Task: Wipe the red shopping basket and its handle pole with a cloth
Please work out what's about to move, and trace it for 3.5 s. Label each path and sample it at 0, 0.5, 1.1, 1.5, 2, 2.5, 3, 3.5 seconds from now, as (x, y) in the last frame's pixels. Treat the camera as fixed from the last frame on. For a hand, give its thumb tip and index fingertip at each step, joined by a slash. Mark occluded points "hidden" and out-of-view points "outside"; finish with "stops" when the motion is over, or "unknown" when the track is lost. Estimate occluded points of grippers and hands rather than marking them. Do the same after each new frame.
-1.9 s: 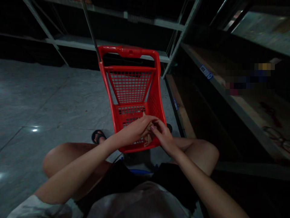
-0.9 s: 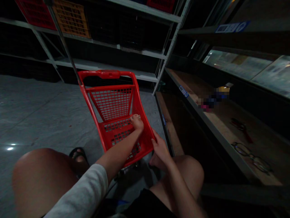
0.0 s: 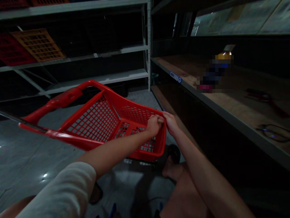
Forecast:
red shopping cart with handle pole: (116, 124) (120, 122) (116, 119) (115, 120) (112, 121) (119, 125) (120, 126) (119, 131)
beige cloth: (159, 121) (149, 115) (147, 113) (145, 118) (143, 126) (133, 116) (133, 102) (137, 108)
left hand: (158, 121)/(161, 120) (158, 125)/(159, 126) (147, 115)/(151, 115) (145, 121)/(147, 122) (141, 127)/(144, 128) (133, 114)/(137, 115) (129, 100)/(131, 98) (135, 107)/(138, 103)
right hand: (162, 113)/(159, 113) (163, 113)/(159, 113) (156, 127)/(155, 132) (157, 126)/(159, 135) (155, 129)/(158, 135) (159, 120)/(163, 128) (154, 109)/(150, 107) (152, 110)/(149, 109)

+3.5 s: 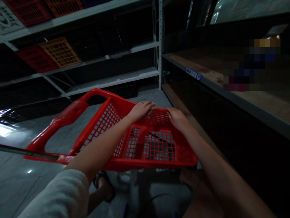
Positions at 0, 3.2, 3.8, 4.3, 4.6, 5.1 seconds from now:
red shopping cart with handle pole: (131, 133) (136, 140) (104, 184) (112, 182) (117, 180) (112, 196)
beige cloth: (150, 110) hidden hidden (44, 149) outside outside
right hand: (167, 112)/(163, 111) (173, 114)/(167, 111) (44, 179)/(54, 148) unknown

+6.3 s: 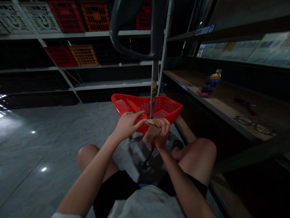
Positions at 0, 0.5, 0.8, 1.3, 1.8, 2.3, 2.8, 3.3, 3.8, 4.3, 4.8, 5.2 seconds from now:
red shopping cart with handle pole: (147, 112) (147, 111) (148, 112) (144, 116) (144, 115) (146, 118) (149, 116) (147, 114) (148, 112) (152, 108) (150, 108) (149, 108)
beige cloth: (152, 130) (147, 138) (168, 127) (166, 129) (153, 136) (179, 128) (154, 117) (173, 115) (180, 111) (148, 117) (173, 109) (144, 119)
left hand: (144, 120)/(144, 113) (141, 121)/(143, 126) (146, 125)/(149, 130) (143, 124)/(151, 128) (135, 109)/(139, 111) (160, 119)/(161, 115) (138, 112)/(135, 119) (137, 111)/(136, 119) (140, 110)/(139, 117) (143, 115)/(140, 119) (139, 114)/(141, 121) (136, 113)/(137, 121)
right hand: (156, 124)/(157, 119) (150, 133)/(159, 122) (166, 116)/(168, 109) (165, 132)/(168, 120) (156, 138)/(161, 126) (187, 125)/(185, 115) (155, 117)/(153, 109) (173, 115)/(171, 110) (182, 106)/(179, 103) (151, 116)/(148, 109) (178, 105)/(174, 102) (149, 120)/(146, 112)

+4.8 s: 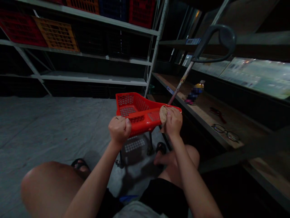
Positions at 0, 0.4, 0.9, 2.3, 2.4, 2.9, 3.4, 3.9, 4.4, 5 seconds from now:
red shopping cart with handle pole: (140, 114) (139, 113) (139, 110) (118, 111) (117, 113) (119, 121) (123, 123) (122, 121) (129, 119) (129, 119)
beige cloth: (164, 116) (133, 126) (165, 113) (148, 102) (146, 115) (154, 117) (140, 122) (160, 110) (144, 146) (136, 136)
left hand: (127, 120)/(128, 129) (123, 119)/(124, 128) (127, 120)/(128, 127) (132, 111)/(135, 114) (132, 112)/(135, 115) (122, 120)/(120, 123) (139, 127)/(136, 130) (130, 128)/(127, 131) (130, 126)/(126, 130) (131, 125)/(127, 129)
right hand: (169, 112)/(165, 108) (137, 128)/(136, 117) (171, 109)/(166, 106) (152, 99)/(147, 98) (151, 108)/(145, 105) (159, 121)/(155, 114) (142, 126)/(138, 121) (165, 114)/(163, 106) (143, 145)/(141, 141) (135, 139)/(135, 132)

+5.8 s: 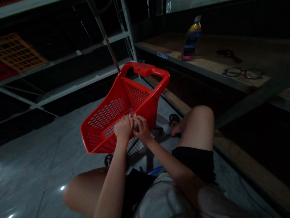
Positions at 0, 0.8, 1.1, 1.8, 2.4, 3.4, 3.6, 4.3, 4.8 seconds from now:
red shopping cart with handle pole: (125, 110) (126, 110) (126, 110) (125, 109) (126, 108) (117, 106) (117, 107) (121, 106) (123, 106)
beige cloth: (135, 123) (155, 98) (158, 100) (145, 119) (152, 115) (129, 119) (130, 110) (121, 114) (133, 127)
left hand: (129, 116)/(128, 120) (129, 117)/(128, 121) (130, 116)/(128, 121) (129, 116)/(127, 121) (132, 114)/(131, 118) (111, 131)/(107, 134) (112, 133)/(107, 135) (117, 133)/(113, 135) (119, 133)/(115, 135)
right hand: (135, 126)/(133, 119) (145, 102)/(143, 96) (157, 102)/(155, 93) (150, 117)/(146, 115) (156, 116)/(155, 112) (131, 117)/(130, 116) (131, 106)/(129, 103) (124, 116)/(121, 115) (135, 125)/(133, 125)

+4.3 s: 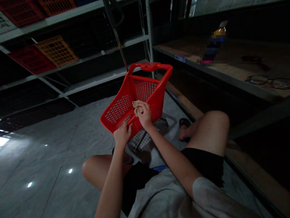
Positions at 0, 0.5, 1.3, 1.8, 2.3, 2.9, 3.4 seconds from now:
beige cloth: (137, 108) (145, 121) (155, 106) (139, 111) (136, 114) (145, 115) (142, 116)
left hand: (131, 125)/(127, 126) (132, 125)/(128, 127) (133, 125)/(129, 126) (134, 124)/(132, 119) (130, 129)/(127, 129) (133, 129)/(130, 129) (133, 129)/(131, 129)
right hand: (139, 110)/(136, 108) (148, 120)/(146, 120) (149, 102)/(145, 102) (141, 115)/(135, 112) (141, 112)/(137, 109) (145, 117)/(145, 111) (145, 117)/(144, 113)

